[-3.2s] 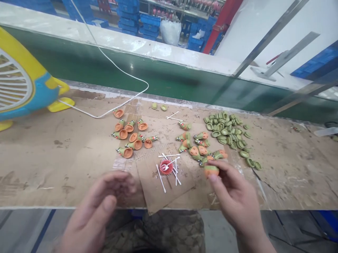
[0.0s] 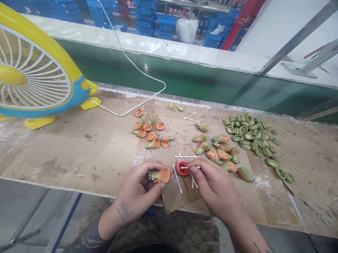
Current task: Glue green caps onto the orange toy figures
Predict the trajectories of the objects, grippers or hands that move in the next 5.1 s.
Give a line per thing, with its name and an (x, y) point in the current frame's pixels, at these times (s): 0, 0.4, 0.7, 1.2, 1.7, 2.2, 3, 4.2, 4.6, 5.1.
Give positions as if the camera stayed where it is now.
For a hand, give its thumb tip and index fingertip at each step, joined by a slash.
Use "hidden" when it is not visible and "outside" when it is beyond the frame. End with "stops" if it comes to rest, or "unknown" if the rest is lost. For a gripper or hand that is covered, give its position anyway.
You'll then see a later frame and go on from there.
white cotton swab: (191, 167) (182, 178) (181, 175) (191, 165) (191, 167) (180, 176) (191, 167) (189, 168) (181, 177) (198, 167)
left hand: (163, 180)/(165, 170) (163, 184)/(167, 171) (164, 185)/(168, 172) (162, 179)/(158, 169) (159, 176)/(156, 159) (161, 178)/(157, 163) (159, 174)/(158, 162) (159, 171)/(160, 159) (160, 171)/(162, 159) (159, 172)/(159, 157)
right hand: (193, 168)/(188, 172) (185, 177)/(180, 183) (184, 175)/(179, 181) (191, 166)/(186, 168) (193, 168)/(188, 171) (183, 176)/(177, 181) (193, 167)/(188, 171) (191, 167)/(186, 170) (185, 179)/(179, 182) (201, 168)/(194, 168)

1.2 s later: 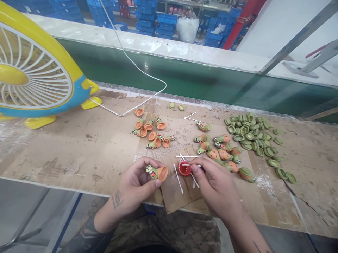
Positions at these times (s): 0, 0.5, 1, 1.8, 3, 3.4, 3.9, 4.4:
white cotton swab: (192, 165) (192, 167) (181, 176) (192, 167) (191, 168) (182, 177) (199, 167) (187, 171)
left hand: (163, 179)/(159, 169) (160, 176)/(157, 159) (162, 179)/(158, 163) (160, 174)/(159, 162) (160, 171)/(161, 159) (161, 172)/(162, 159) (160, 172)/(160, 157) (158, 174)/(156, 154)
right hand: (192, 166)/(188, 168) (194, 168)/(189, 171) (185, 176)/(179, 181) (194, 167)/(190, 171) (192, 167)/(188, 170) (186, 179)/(180, 182) (202, 168)/(196, 168) (240, 169)/(237, 158)

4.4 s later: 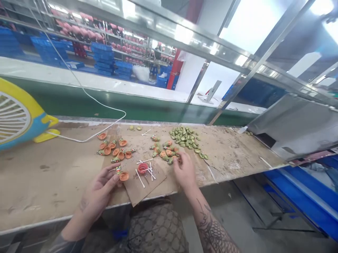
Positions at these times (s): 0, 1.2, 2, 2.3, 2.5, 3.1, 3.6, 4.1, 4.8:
orange and green toy figure: (123, 174) (126, 175) (119, 185) (120, 186) (122, 187) (124, 183) stops
green oval cap: hidden (173, 180) (138, 174) (128, 181) (129, 181) (132, 178) (134, 179) (124, 183) (123, 182)
left hand: (121, 172)/(119, 164) (126, 177)/(121, 166) (122, 194)/(118, 179) (129, 196)/(120, 184) (131, 197)/(120, 186) (136, 194)/(122, 186) (135, 194)/(126, 188) (127, 183)/(132, 181) (124, 181)/(129, 180)
right hand: (176, 158)/(175, 153) (174, 181)/(175, 180) (139, 181)/(143, 172) (130, 194)/(133, 180) (129, 193)/(133, 180) (131, 188)/(134, 175) (133, 190)/(134, 177) (124, 196)/(123, 176) (124, 193)/(119, 178)

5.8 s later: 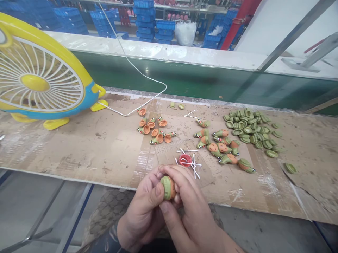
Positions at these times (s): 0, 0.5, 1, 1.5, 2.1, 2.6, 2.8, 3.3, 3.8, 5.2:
orange and green toy figure: (171, 188) (172, 196) (235, 148) (236, 153) stops
orange and green toy figure: (157, 139) (157, 139) (157, 139) (155, 136) (167, 161) (171, 168) (171, 169) (170, 168) (170, 164) (168, 165)
white cotton swab: (191, 164) (191, 164) (191, 164) (191, 164) (190, 163) (197, 166) (186, 170) (194, 160) (192, 165) (188, 165)
green oval cap: (166, 188) (167, 196) (238, 148) (241, 153) stops
left hand: (166, 184)/(174, 182) (169, 192)/(176, 178) (159, 154)/(158, 150) (156, 139)/(156, 136) (172, 165)/(173, 157) (173, 167)/(174, 164) (173, 168)/(175, 165) (171, 168)/(174, 163) (170, 168)/(173, 158) (169, 170)/(174, 160)
right hand: (167, 201)/(163, 170) (167, 206)/(160, 181) (232, 151)/(234, 142) (196, 169)/(189, 164) (192, 160)/(186, 164) (202, 164)/(197, 164) (190, 167)/(186, 170) (196, 158)/(191, 161) (199, 163)/(194, 163) (192, 163)/(187, 168)

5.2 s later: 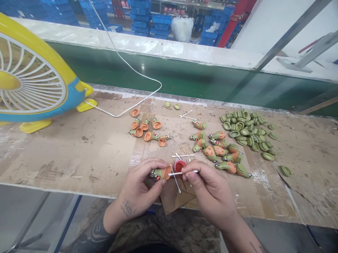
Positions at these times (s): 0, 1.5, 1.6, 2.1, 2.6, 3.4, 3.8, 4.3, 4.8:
orange and green toy figure: (162, 173) (162, 171) (162, 171) (162, 173) (161, 172) (162, 172) (162, 173) (182, 204) (175, 209)
white cotton swab: (183, 173) (182, 170) (181, 171) (182, 175) (187, 166) (184, 174) stops
green oval cap: hidden hidden hidden hidden hidden (245, 178) (220, 185) (203, 208) (188, 207)
left hand: (163, 178)/(168, 167) (162, 173)/(162, 152) (162, 172)/(162, 153) (162, 168)/(163, 157) (160, 165)/(161, 157) (159, 168)/(159, 157) (161, 173)/(157, 161) (186, 219)/(178, 200) (185, 225)/(176, 203)
right hand: (187, 173)/(182, 178) (186, 171)/(180, 175) (186, 171)/(180, 177) (185, 173)/(181, 180) (191, 168)/(185, 167) (247, 173)/(237, 170) (217, 187)/(215, 180) (199, 220)/(203, 202) (185, 214)/(187, 205)

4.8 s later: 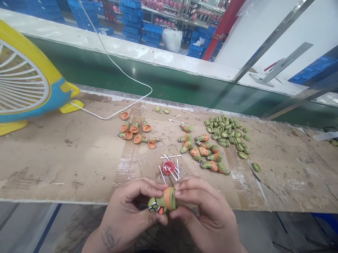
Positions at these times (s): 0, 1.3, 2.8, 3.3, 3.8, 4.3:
orange and green toy figure: (161, 202) (157, 204) (213, 151) stops
orange and green toy figure: (153, 143) (153, 143) (153, 143) (148, 136) (137, 157) (136, 167)
green oval cap: (173, 199) (152, 204) (218, 153) stops
left hand: (171, 219)/(163, 198) (153, 201)/(159, 182) (143, 152)/(146, 149) (151, 141)/(155, 135) (141, 164)/(140, 149) (139, 160)/(139, 162)
right hand: (172, 209)/(173, 199) (152, 212)/(147, 194) (212, 149)/(213, 141) (171, 182)/(159, 178) (175, 168)/(170, 173) (175, 169)/(170, 174)

